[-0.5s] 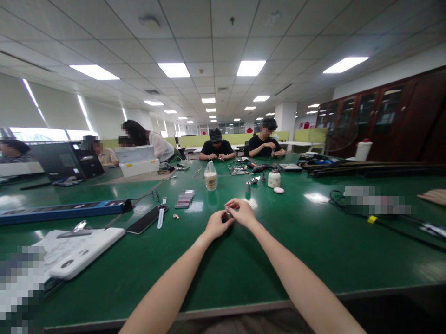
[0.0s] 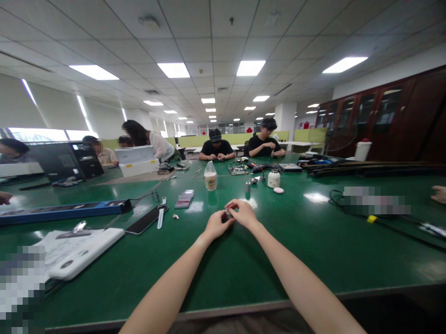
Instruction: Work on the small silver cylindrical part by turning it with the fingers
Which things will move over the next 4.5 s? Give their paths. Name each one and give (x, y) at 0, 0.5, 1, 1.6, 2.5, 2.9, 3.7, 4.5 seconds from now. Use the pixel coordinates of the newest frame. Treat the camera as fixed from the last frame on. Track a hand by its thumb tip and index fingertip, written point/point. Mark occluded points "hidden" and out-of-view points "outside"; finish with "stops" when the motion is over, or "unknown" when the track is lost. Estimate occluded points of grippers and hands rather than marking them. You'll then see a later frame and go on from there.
right hand: (226, 207)/(226, 206) (227, 206)/(228, 203) (227, 206)/(227, 204) (236, 205)/(236, 203) (226, 206)/(226, 205) stops

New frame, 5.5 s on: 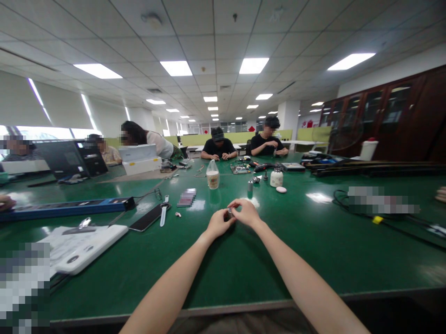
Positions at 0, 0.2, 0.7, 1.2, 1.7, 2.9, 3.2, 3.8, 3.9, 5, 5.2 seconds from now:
right hand: (229, 207)/(229, 205) (229, 207)/(229, 205) (228, 206)/(228, 204) (230, 210)/(230, 209) (229, 211)/(230, 210) (250, 204)/(251, 200) (227, 213)/(226, 209) (227, 215)/(226, 212) (227, 216)/(226, 213) (228, 208)/(227, 206) (229, 207)/(228, 205)

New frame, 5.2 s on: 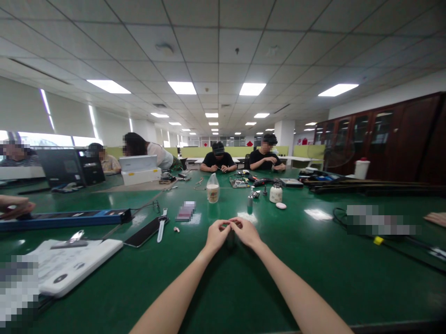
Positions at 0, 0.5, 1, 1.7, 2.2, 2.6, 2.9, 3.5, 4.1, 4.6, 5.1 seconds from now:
left hand: (231, 224)/(231, 221) (233, 229)/(233, 226) (234, 229)/(234, 226) (233, 229)/(233, 226) (228, 220)/(228, 218) (230, 223)/(230, 221) (226, 219)/(225, 217) (221, 219)/(220, 217) (232, 222)/(231, 222) (231, 224)/(231, 222) (232, 230)/(232, 226)
right hand: (229, 223)/(228, 221) (237, 218)/(238, 216) (244, 222)/(245, 219) (228, 224)/(228, 223) (229, 224)/(228, 223) (229, 223)/(228, 221) (227, 227)/(226, 226) (229, 226)/(228, 226) (233, 225)/(232, 223) (229, 232)/(228, 230) (229, 225)/(230, 222)

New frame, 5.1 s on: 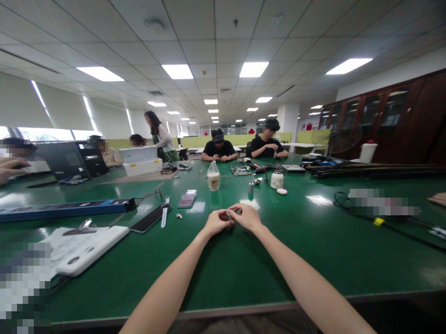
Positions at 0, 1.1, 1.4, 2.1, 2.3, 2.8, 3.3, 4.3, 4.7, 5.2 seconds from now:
left hand: (233, 215)/(233, 211) (234, 216)/(234, 212) (234, 216)/(235, 212) (232, 208)/(231, 205) (232, 209)/(231, 208) (226, 204)/(224, 202) (224, 208)/(222, 205) (234, 215)/(234, 211) stops
right hand: (230, 210)/(230, 208) (232, 206)/(231, 203) (229, 206)/(229, 205) (231, 205)/(231, 202) (229, 211)/(228, 209) (227, 213)/(226, 211) (228, 214)/(227, 213) (232, 208)/(231, 206) (235, 197)/(234, 195) (231, 183)/(231, 181)

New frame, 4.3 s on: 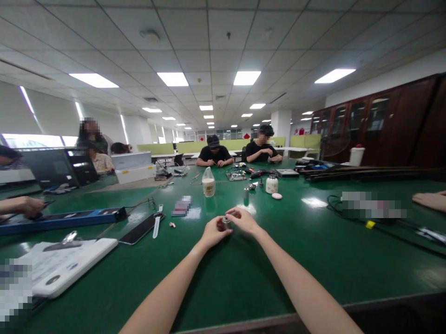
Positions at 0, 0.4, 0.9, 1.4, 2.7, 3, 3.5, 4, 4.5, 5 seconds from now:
left hand: (229, 223)/(229, 219) (230, 225)/(229, 223) (230, 225)/(229, 222) (230, 224)/(230, 222) (212, 219)/(210, 216) (223, 215)/(222, 213) (227, 217)/(226, 215) (229, 226)/(228, 224) stops
right hand: (227, 216)/(226, 214) (230, 205)/(229, 202) (226, 190)/(226, 188) (223, 215)/(222, 214) (225, 221)/(223, 219) (225, 221)/(223, 220) (225, 222)/(223, 220) (226, 217)/(225, 216) (242, 215)/(242, 212) (225, 215)/(224, 215)

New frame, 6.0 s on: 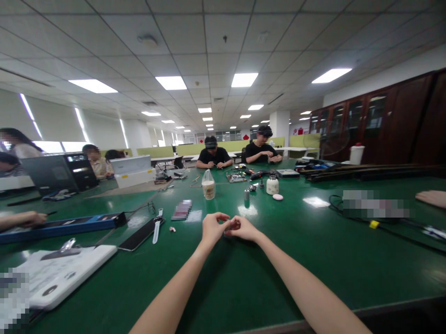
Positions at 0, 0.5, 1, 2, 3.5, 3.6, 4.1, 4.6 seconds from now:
left hand: (228, 217)/(227, 216) (215, 212)/(213, 209) (219, 213)/(218, 209) (227, 224)/(227, 220) (227, 222)/(227, 219) (225, 219)/(225, 215) (217, 214)/(215, 210) (215, 219)/(214, 215)

